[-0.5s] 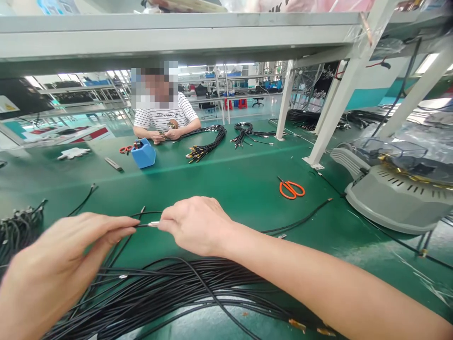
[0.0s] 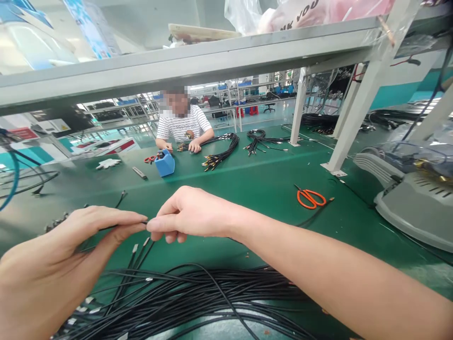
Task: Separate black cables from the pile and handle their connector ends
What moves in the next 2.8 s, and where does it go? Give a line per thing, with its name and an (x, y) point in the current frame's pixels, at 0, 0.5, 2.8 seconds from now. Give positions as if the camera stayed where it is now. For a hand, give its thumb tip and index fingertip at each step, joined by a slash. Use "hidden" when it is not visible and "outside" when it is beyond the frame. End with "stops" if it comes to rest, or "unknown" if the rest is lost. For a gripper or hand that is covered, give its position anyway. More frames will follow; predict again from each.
black cable with metal connector: (147, 224) (139, 198) (173, 231)
right hand: (149, 226)/(158, 238) (221, 202)/(229, 210) (301, 249)/(314, 273)

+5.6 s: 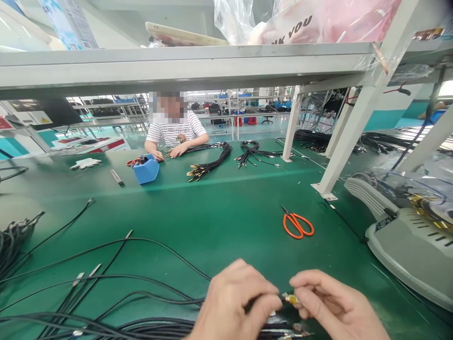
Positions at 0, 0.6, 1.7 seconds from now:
black cable with yellow-tagged connector: (134, 294) (153, 284) (148, 274)
left hand: (272, 292)/(278, 296) (251, 290)/(251, 293) (247, 261)/(259, 257)

